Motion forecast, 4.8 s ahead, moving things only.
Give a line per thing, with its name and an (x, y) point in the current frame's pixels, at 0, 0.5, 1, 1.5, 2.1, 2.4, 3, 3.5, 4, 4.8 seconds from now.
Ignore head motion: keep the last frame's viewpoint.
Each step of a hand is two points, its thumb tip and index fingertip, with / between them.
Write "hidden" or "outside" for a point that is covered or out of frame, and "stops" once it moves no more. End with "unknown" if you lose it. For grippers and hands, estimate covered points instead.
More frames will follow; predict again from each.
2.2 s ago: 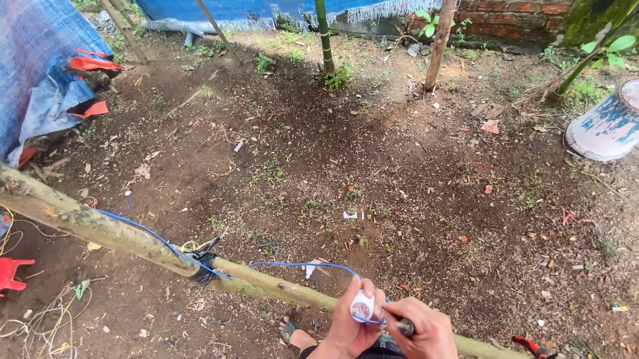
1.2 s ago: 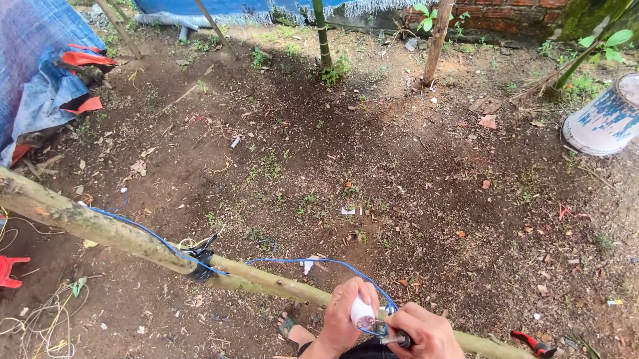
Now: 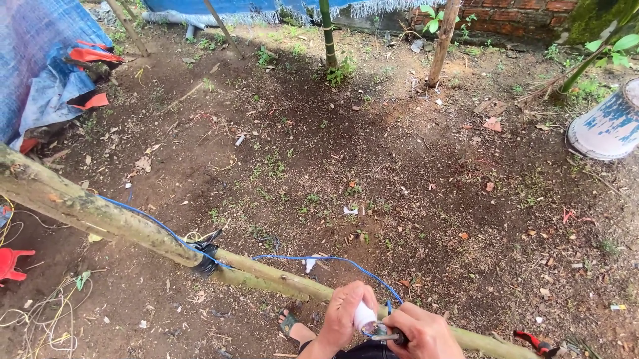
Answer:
white lamp socket: (365, 318) (362, 325) (361, 327) (359, 297) (359, 296) (358, 294) (356, 295) (355, 294) (351, 296) (348, 300)
black-handled screwdriver: (393, 336) (394, 339) (389, 342) (409, 289) (401, 302) (400, 302) (399, 303) (397, 303) (394, 302) (392, 308)
blue electrical wire: (337, 258) (334, 259) (331, 260) (330, 266) stops
left hand: (362, 290)/(372, 312) (355, 295)/(368, 315) (355, 295)/(366, 318) (350, 273)/(364, 288) (355, 273)/(361, 288) (354, 273)/(357, 287) (352, 272)/(356, 286) (351, 272)/(354, 286) (347, 275)/(350, 288) (344, 278)/(347, 291)
right hand: (391, 337)/(389, 328) (381, 329)/(381, 332) (375, 331)/(376, 331) (408, 302)/(403, 273) (410, 314)/(401, 291) (424, 314)/(401, 292) (404, 313)/(404, 288) (407, 315)/(408, 302) (405, 323)/(400, 292) (403, 320)/(403, 304)

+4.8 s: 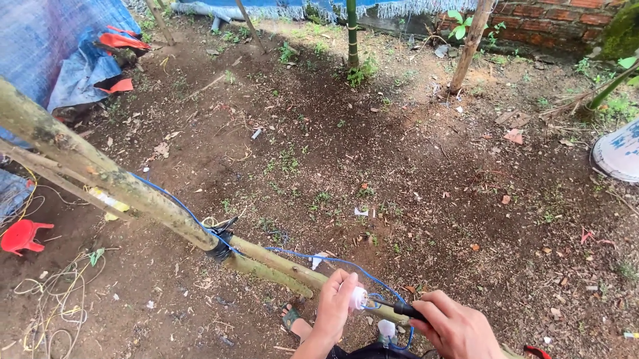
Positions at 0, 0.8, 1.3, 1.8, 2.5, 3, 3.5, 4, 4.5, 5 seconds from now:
white lamp socket: (357, 297) (347, 306) (346, 308) (351, 309) (357, 308) (361, 310) (363, 318) (362, 336) outside outside
black-handled screwdriver: (401, 309) (396, 313) (394, 310) (400, 314) (400, 314) (399, 321) (403, 336) (400, 353) outside outside
blue electrical wire: (339, 260) (328, 260) (328, 259) (335, 259) (339, 259) (342, 259) (348, 258) (359, 263) (353, 263) (359, 330)
left hand: (356, 276)/(357, 288) (345, 285)/(346, 298) (342, 286)/(345, 299) (348, 289)/(353, 301) (357, 289)/(357, 303) (362, 292)/(361, 305) (363, 303)/(362, 315) (362, 314)/(363, 329) (318, 354)/(321, 355) outside
right hand: (412, 322)/(413, 307) (403, 335)/(405, 298) (407, 320)/(407, 308) (409, 323)/(406, 327) (404, 323)/(402, 303) (406, 327)/(395, 307) (401, 331)/(400, 353) outside/(392, 349) outside outside

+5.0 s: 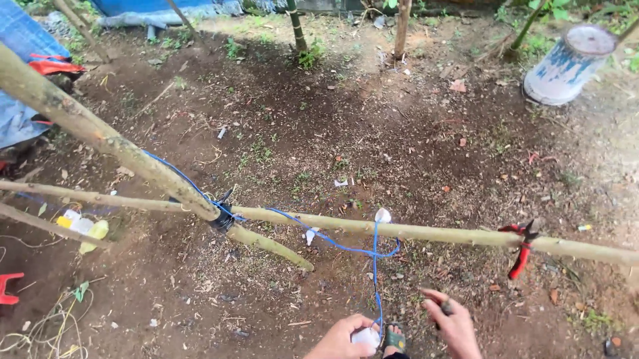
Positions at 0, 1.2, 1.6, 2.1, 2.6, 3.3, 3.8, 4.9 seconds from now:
white lamp socket: (365, 339) hidden (356, 263) (374, 297) (377, 295) (357, 291) (353, 287) (356, 285)
white socket cap: (382, 215) hidden (367, 273) (376, 284) (370, 290) (343, 292) (339, 289) (340, 284)
black-handled screwdriver: (444, 307) (415, 269) (397, 240) (379, 309) (390, 289) (371, 293) (360, 296) (364, 294)
blue electrical wire: (364, 251) (369, 229) (358, 195) (331, 240) (330, 228) (300, 232) (297, 238) (301, 229)
left hand: (369, 351)/(378, 332) (395, 259)/(410, 271) (375, 289)/(382, 300) (332, 269)/(340, 273) (360, 290)/(360, 276) (347, 295)/(352, 281) (340, 291)/(347, 279) (346, 287)/(344, 266)
right hand: (426, 304)/(421, 292) (395, 274)/(397, 273) (378, 239)/(370, 235) (381, 306)/(368, 305) (382, 293)/(374, 287) (353, 287)/(360, 279) stops

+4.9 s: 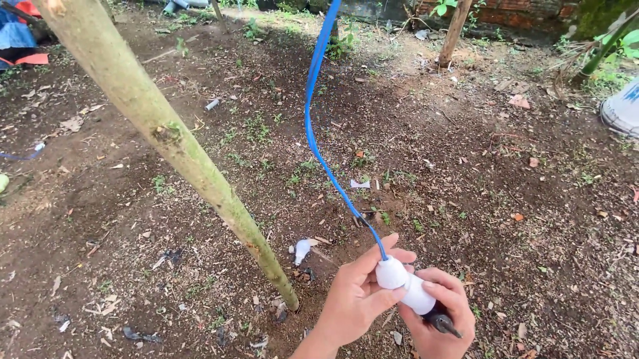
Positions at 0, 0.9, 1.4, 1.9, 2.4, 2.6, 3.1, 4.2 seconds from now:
white lamp socket: (417, 297) (419, 294) (406, 287) (399, 316) (405, 285) (397, 279) (400, 277) (407, 285)
white socket cap: (391, 273) (399, 272) (391, 262) (407, 290) (413, 275) (404, 269) (420, 268) (423, 275)
black-handled screwdriver: (441, 322) (441, 317) (438, 298) (448, 267) (464, 266) (435, 276) (450, 270) (443, 267)
blue electrical wire: (310, 135) (320, 142) (319, 144) (373, 142) (376, 157) (371, 171) (446, 168) (437, 165)
left hand: (404, 289)/(399, 237) (408, 282)/(408, 260) (396, 272)/(399, 246) (412, 283)/(421, 283) (427, 297)/(415, 262) (416, 291)/(393, 256) (417, 289)/(404, 253) (418, 295)/(427, 271)
right hand: (401, 296)/(425, 286) (400, 294)/(428, 282) (401, 306)/(418, 263) (414, 264)/(421, 271) (430, 272)/(426, 255) (403, 292)/(403, 259) (417, 283)/(414, 258) (434, 288)/(413, 261)

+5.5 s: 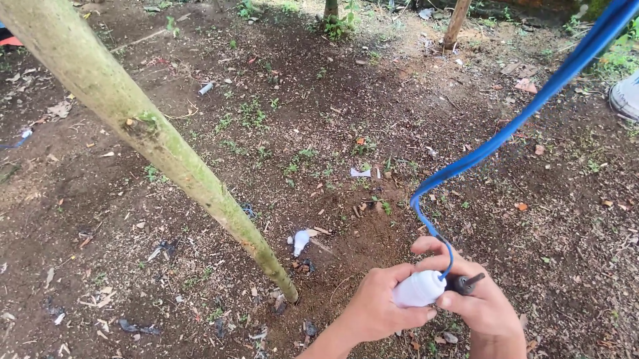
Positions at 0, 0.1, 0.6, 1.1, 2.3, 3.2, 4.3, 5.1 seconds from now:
white lamp socket: (411, 292) (413, 291) (416, 299) (414, 299) (476, 286) (466, 283) (476, 269) (446, 274)
white socket cap: (430, 284) (432, 283) (434, 294) (433, 292) (497, 273) (488, 278) (491, 252) (470, 262)
black-handled screwdriver: (462, 284) (457, 281) (463, 286) (465, 289) (521, 285) (514, 288) (491, 289) (465, 291)
blue electrical wire: (454, 170) (462, 175) (451, 159) (449, 158) (515, 184) (542, 148) (523, 141) (452, 225)
white LED light bulb: (301, 240) (301, 240) (301, 240) (301, 240) (301, 240) (295, 266) (408, 281) (397, 289)
left hand: (431, 311)/(432, 287) (434, 311)/(428, 289) (436, 326)/(433, 302) (436, 321)/(434, 302) (343, 261)/(344, 255) (309, 255)/(310, 251) (425, 303)/(398, 262) (426, 310)/(396, 270)
right hand: (441, 299)/(418, 272) (434, 307)/(424, 275) (463, 320)/(417, 260) (439, 316)/(424, 283) (488, 280)/(476, 261) (477, 288)/(464, 270) (511, 250)/(468, 245) (455, 277)/(445, 251)

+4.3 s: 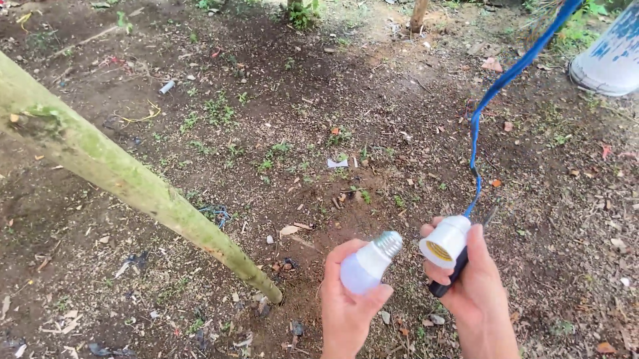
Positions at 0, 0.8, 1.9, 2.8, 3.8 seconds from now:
white lamp socket: (443, 245) (414, 253) (404, 241) (414, 238) (406, 242)
white socket cap: (456, 226) (436, 238) (423, 228) (435, 226) (425, 230)
black-handled screwdriver: (458, 263) (432, 268) (427, 251) (436, 251) (431, 251)
blue electrical wire: (479, 110) (416, 202) (408, 157) (429, 159) (414, 199)
white LED light bulb: (368, 264) (290, 264) (322, 267) (338, 264) (348, 257)
left hand: (391, 286)/(362, 246) (390, 293)/(358, 255) (395, 280)/(365, 250) (365, 264)/(385, 249) (380, 269)/(380, 245)
right hand: (475, 222)/(434, 222) (422, 256)/(410, 230) (403, 249)/(405, 222) (415, 243)/(415, 221) (402, 248)/(407, 226)

